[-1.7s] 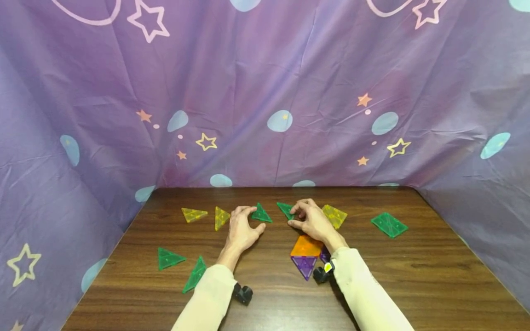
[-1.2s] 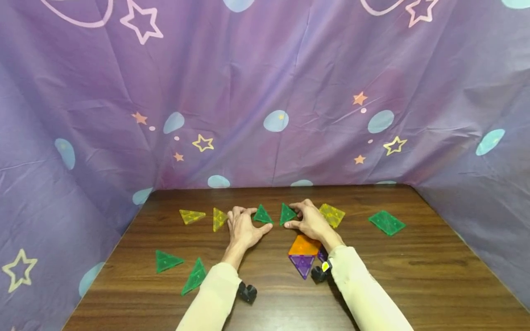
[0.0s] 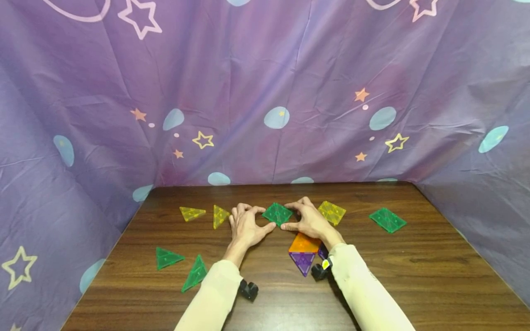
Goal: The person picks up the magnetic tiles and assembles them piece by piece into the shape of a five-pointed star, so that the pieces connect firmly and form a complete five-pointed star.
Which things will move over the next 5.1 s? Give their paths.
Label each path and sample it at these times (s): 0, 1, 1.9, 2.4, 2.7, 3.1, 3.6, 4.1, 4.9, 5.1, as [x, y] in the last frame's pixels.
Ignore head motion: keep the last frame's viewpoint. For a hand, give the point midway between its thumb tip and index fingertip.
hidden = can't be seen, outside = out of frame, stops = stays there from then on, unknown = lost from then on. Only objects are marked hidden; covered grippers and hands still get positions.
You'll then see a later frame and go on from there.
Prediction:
yellow triangle tile: [191, 213] [191, 213] [191, 213] [194, 214] [195, 214] [195, 214] [199, 218] [202, 222] [209, 224] [212, 224]
left hand: [278, 215] [277, 215] [216, 209] [211, 219] [211, 220] [211, 220] [212, 221] [213, 223] [218, 224] [219, 226]
right hand: [290, 215] [290, 214] [292, 214] [292, 206] [288, 200] [261, 205] [237, 219] [234, 224] stops

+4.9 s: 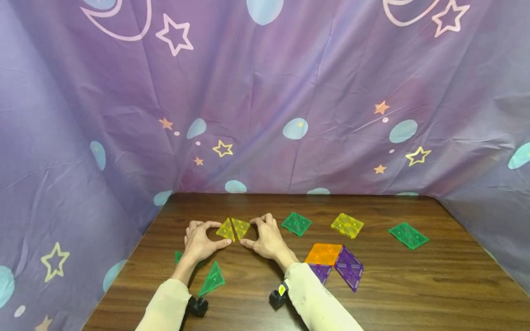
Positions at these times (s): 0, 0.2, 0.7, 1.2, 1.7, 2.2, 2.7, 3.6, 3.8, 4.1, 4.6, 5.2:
green triangle tile: [179, 257] [179, 257] [179, 257] [179, 257] [179, 257] [179, 257] [179, 257] [190, 267] [192, 265] [194, 263] [196, 266] [202, 272]
left hand: [234, 230] [235, 232] [236, 233] [237, 233] [237, 232] [232, 229] [200, 248] [205, 254] [205, 253] [203, 254] [207, 260] [214, 270]
right hand: [254, 229] [253, 231] [253, 232] [256, 226] [262, 233] [263, 235] [262, 235] [233, 265] [230, 272] [229, 280] [234, 275] [225, 273]

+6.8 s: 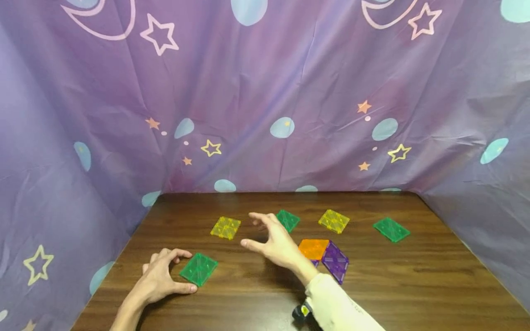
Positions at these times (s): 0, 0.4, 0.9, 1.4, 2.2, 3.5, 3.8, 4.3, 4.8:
orange and purple tile assembly: [322, 257] [322, 257] [319, 258] [315, 257] [294, 260] [296, 260] [294, 260] stops
left hand: [204, 270] [204, 268] [204, 268] [208, 250] [285, 254] [299, 254] [301, 257] [301, 250] [298, 257]
right hand: [254, 226] [309, 227] [327, 246] [322, 245] [308, 248] [314, 238] [312, 242] [299, 252] [297, 255]

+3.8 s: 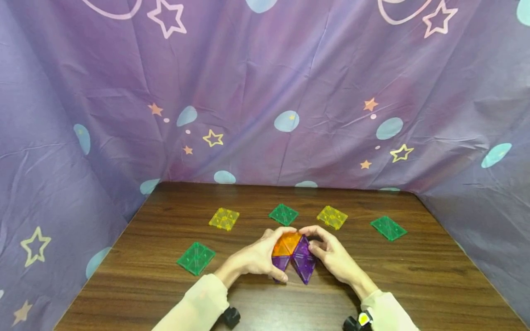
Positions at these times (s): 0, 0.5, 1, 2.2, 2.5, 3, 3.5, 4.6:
green diamond tile pair: [388, 228] [388, 228] [388, 228] [388, 228] [388, 228] [387, 227] [372, 242] [320, 242]
left hand: [299, 252] [300, 245] [297, 251] [291, 255] [292, 256] [291, 256] [290, 258] [313, 242]
right hand: [311, 238] [297, 246] [295, 249] [324, 233] [375, 223] [392, 230] [373, 243] [332, 239]

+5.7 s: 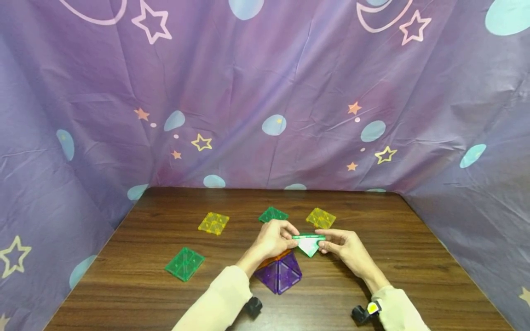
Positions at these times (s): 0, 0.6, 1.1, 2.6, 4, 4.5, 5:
green diamond tile pair: [309, 244] [309, 243] [308, 247] [301, 256] [311, 276] stops
yellow diamond tile pair: [320, 218] [320, 218] [320, 218] [320, 218] [310, 233] [308, 236] [305, 236]
left hand: [305, 238] [281, 249] [283, 258] [282, 256] [289, 257] [297, 235] [299, 236]

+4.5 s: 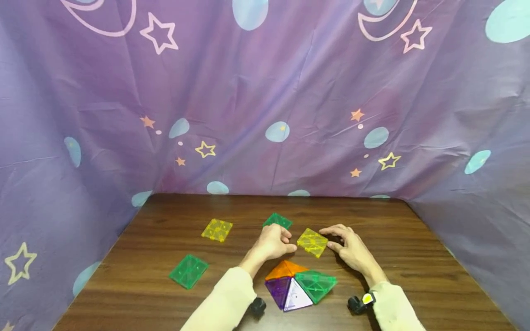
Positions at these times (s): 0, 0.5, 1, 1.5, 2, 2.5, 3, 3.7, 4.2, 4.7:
orange and purple tile assembly: [290, 280] [290, 280] [290, 280] [290, 280] [290, 280] [290, 280] [290, 280] [289, 277] [284, 266] [283, 267]
green diamond tile pair: [316, 284] [316, 284] [316, 284] [316, 284] [316, 284] [316, 284] [316, 284] [314, 283] [307, 276] [307, 277]
yellow diamond tile pair: [312, 243] [308, 242] [310, 242] [310, 243] [310, 243] [309, 243] [308, 243] [310, 245] [309, 252] [307, 252]
left hand: [301, 241] [302, 242] [303, 240] [306, 235] [305, 237] [305, 238] [292, 242] [293, 271] [289, 258] [290, 258]

